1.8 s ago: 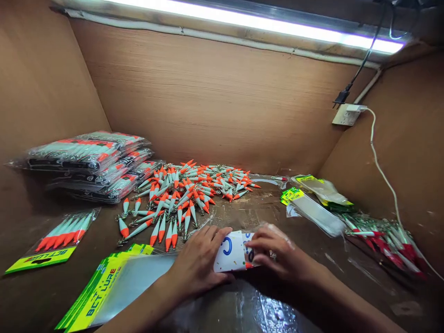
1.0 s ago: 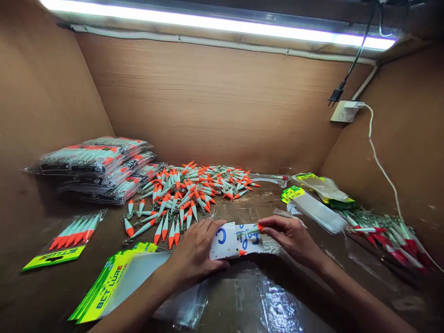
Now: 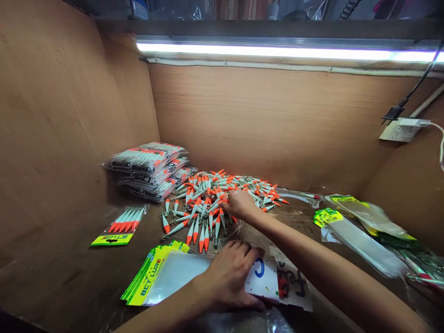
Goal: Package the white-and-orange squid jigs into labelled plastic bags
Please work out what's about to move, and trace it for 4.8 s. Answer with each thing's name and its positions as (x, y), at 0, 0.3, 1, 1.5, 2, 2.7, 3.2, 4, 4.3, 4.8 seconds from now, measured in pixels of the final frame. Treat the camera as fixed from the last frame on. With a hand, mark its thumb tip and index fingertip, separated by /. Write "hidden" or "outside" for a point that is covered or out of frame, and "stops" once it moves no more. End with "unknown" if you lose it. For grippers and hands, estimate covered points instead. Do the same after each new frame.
white paper sleeve with blue lettering: (272, 281) (273, 285) (270, 265) (270, 266) (266, 270) (272, 284) (265, 266) (267, 269) (277, 296) (276, 300)
white-and-orange squid jig: (281, 293) (282, 299) (277, 277) (276, 276) (279, 286) (280, 300) (272, 278) (277, 283) (284, 315) (282, 325)
white-and-orange squid jig: (282, 283) (282, 288) (277, 268) (276, 267) (279, 277) (281, 289) (272, 269) (277, 274) (285, 303) (284, 314)
white-and-orange squid jig: hidden hidden (294, 242) (291, 248) (287, 260) (281, 279) (271, 261) (277, 267) (285, 293) (284, 304)
white-and-orange squid jig: hidden hidden hidden hidden hidden hidden (258, 205) (276, 259) (285, 284) (285, 293)
left hand: (269, 316)/(263, 256) (269, 322)/(265, 258) (261, 296)/(264, 246) (261, 294)/(265, 246) (265, 307)/(265, 252) (269, 325)/(263, 258) (261, 301)/(257, 246) (270, 308)/(263, 249) outside/(271, 265) outside/(272, 268)
right hand: (221, 203)/(229, 203) (233, 210)/(237, 213) (309, 237)/(305, 251) (302, 244)/(301, 260) (282, 271)/(273, 273) (216, 204)/(215, 207) (265, 215)/(266, 214) (277, 260)/(279, 267) (252, 218)/(244, 221) (225, 217)/(221, 220)

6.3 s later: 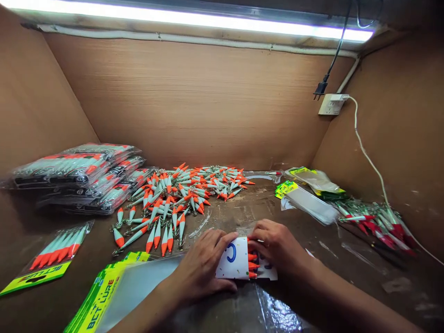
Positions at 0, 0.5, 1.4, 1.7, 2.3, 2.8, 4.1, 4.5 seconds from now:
white paper sleeve with blue lettering: (240, 258) (230, 261) (253, 237) (259, 227) (254, 230) (254, 242) (253, 254) (254, 254)
clear plastic bag with yellow label: hidden hidden (167, 263) (198, 258) (194, 267) (189, 274) (206, 279) (192, 269)
white-and-orange squid jig: (251, 275) hidden hidden hidden (246, 220) (244, 232) (241, 244) hidden
white-and-orange squid jig: (251, 266) hidden hidden hidden (246, 226) (246, 239) (243, 251) (239, 250)
white-and-orange squid jig: (251, 257) hidden hidden hidden (248, 232) (248, 245) (245, 258) (242, 258)
white-and-orange squid jig: (250, 249) hidden hidden hidden (249, 239) (250, 252) (247, 266) (244, 265)
white-and-orange squid jig: (250, 240) hidden hidden hidden (249, 245) (251, 258) (249, 273) (245, 272)
left hand: (237, 290)/(238, 235) (214, 256)/(217, 230) (189, 224)/(186, 225) (213, 228)/(207, 241) (213, 233)/(211, 243) (218, 239)/(214, 246) (224, 249)/(222, 241) (251, 288)/(238, 231)
right hand: (249, 242)/(248, 244) (244, 278)/(231, 234) (256, 271)/(256, 266) (270, 239)/(264, 213) (276, 243)/(258, 214) (276, 249)/(256, 224) (278, 263)/(251, 234) (272, 266)/(251, 232)

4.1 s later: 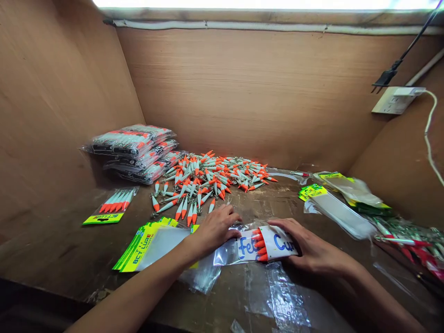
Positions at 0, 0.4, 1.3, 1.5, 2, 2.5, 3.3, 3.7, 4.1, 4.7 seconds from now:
white paper sleeve with blue lettering: (268, 243) (269, 243) (269, 243) (267, 242) (261, 238) (259, 238) (265, 230) (243, 181) (233, 190) (226, 186)
clear plastic bag with yellow label: (222, 253) (212, 241) (221, 232) (220, 232) (224, 230) (224, 230) (218, 231) (240, 216) (246, 231) (238, 224)
white-and-orange squid jig: (260, 244) (257, 243) hidden hidden (249, 238) (248, 239) hidden hidden hidden hidden
white-and-orange squid jig: (262, 252) (258, 250) hidden hidden (250, 245) (249, 245) hidden hidden hidden hidden
white-and-orange squid jig: (263, 258) (259, 257) (253, 255) (251, 253) hidden hidden hidden hidden hidden hidden
left hand: (241, 232)/(240, 224) (264, 271)/(257, 219) (258, 233)/(259, 235) (260, 234)/(262, 216) (254, 262)/(259, 220) (256, 262)/(259, 221) (271, 257)/(264, 218) (258, 199)/(253, 181) (230, 189)/(247, 185) (240, 200)/(239, 186)
right hand: (293, 257)/(270, 224) (287, 259)/(269, 223) (283, 260)/(266, 221) (280, 258)/(264, 220) (274, 259)/(262, 238) (273, 260)/(264, 241) (276, 259)/(284, 214) (285, 230)/(293, 200) (279, 231)/(281, 204) (275, 230)/(274, 207)

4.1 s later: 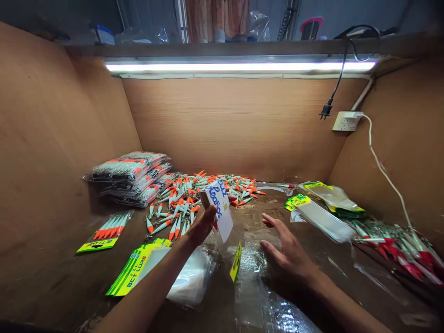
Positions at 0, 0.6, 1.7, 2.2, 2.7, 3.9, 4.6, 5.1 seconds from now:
white paper sleeve with blue lettering: (219, 205) (213, 203) (238, 196) (232, 195) (237, 194) (244, 198) (243, 199) (240, 197)
clear plastic bag with yellow label: (231, 240) (216, 236) (230, 224) (226, 224) (224, 223) (224, 229) (223, 226) (213, 224)
left hand: (215, 204)/(231, 200) (224, 213)/(225, 202) (249, 212)/(234, 182) (249, 218)/(227, 179) (241, 209)/(218, 176) (248, 219)/(248, 207) (240, 206)/(244, 200) (224, 192)/(230, 189)
right hand: (264, 240)/(263, 215) (262, 240)/(260, 218) (261, 212)/(262, 190) (230, 209)/(228, 180) (243, 199)/(237, 176) (246, 188)/(243, 175) (244, 191)/(240, 178) (246, 197)/(242, 173)

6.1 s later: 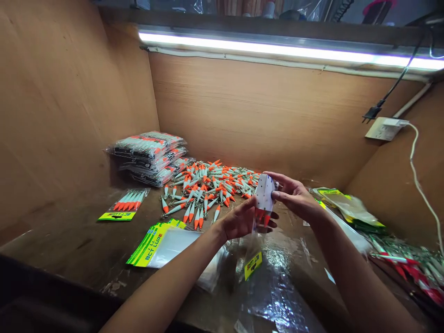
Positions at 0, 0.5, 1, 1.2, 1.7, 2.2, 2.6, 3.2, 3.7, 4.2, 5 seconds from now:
white paper sleeve with blue lettering: (264, 197) (274, 189) (276, 188) (275, 191) (249, 205) (240, 192) (241, 193) (243, 191) (241, 193) (239, 194) (232, 192)
clear plastic bag with yellow label: (256, 242) (248, 245) (227, 222) (229, 219) (240, 222) stops
white-and-orange squid jig: hidden hidden hidden hidden (246, 208) (234, 190) (236, 192) hidden hidden (233, 197) (233, 199)
white-and-orange squid jig: hidden hidden hidden hidden (251, 210) (241, 191) (243, 193) hidden hidden (239, 197) (238, 197)
white-and-orange squid jig: hidden hidden hidden hidden (259, 214) (250, 191) (252, 193) (253, 195) (251, 195) (252, 192) (252, 191)
left hand: (254, 195)/(275, 211) (275, 235)/(273, 203) (245, 211)/(240, 185) (247, 209)/(239, 183) (245, 185)/(265, 195) (226, 175)/(250, 177) (227, 175)/(249, 181) (230, 175)/(251, 181) (229, 176)/(247, 182) (225, 175)/(243, 176) (215, 174)/(237, 173)
right hand: (274, 194)/(264, 174) (273, 180)/(275, 168) (270, 187)/(279, 170) (269, 187)/(275, 175) (262, 182)/(256, 185) (259, 188)/(258, 200) (254, 195)/(260, 207) (257, 194)/(261, 201) (254, 196)/(256, 201) (258, 193)/(259, 198) (259, 195)/(253, 192)

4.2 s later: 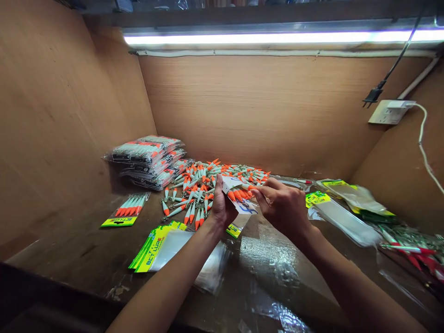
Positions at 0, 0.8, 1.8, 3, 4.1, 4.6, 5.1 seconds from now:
white paper sleeve with blue lettering: (237, 192) (230, 190) (232, 195) (234, 194) (234, 197) (244, 181) (280, 223)
white-and-orange squid jig: (231, 195) (232, 198) (245, 218) (245, 218) (245, 218) (245, 218) hidden
white-and-orange squid jig: (238, 195) (237, 195) (249, 218) (249, 218) (249, 218) (249, 218) hidden
white-and-orange squid jig: hidden (242, 193) hidden (259, 203) (259, 203) (259, 203) hidden
white-and-orange squid jig: hidden hidden (277, 216) (278, 216) (276, 232) (276, 233) hidden
white-and-orange squid jig: (250, 190) (249, 189) (283, 213) (286, 212) (284, 218) (284, 218) hidden
left hand: (221, 174)/(240, 174) (210, 174)/(233, 171) (239, 183)/(231, 172) (283, 219)/(282, 210) (222, 195)/(238, 190) (234, 186)/(238, 183) (263, 218)/(274, 211)
right hand: (255, 190)/(257, 195) (255, 192)/(250, 189) (298, 215)/(291, 213) (299, 213)/(293, 212) (286, 232)/(282, 233) (284, 234)/(281, 237) (289, 229)/(282, 224)

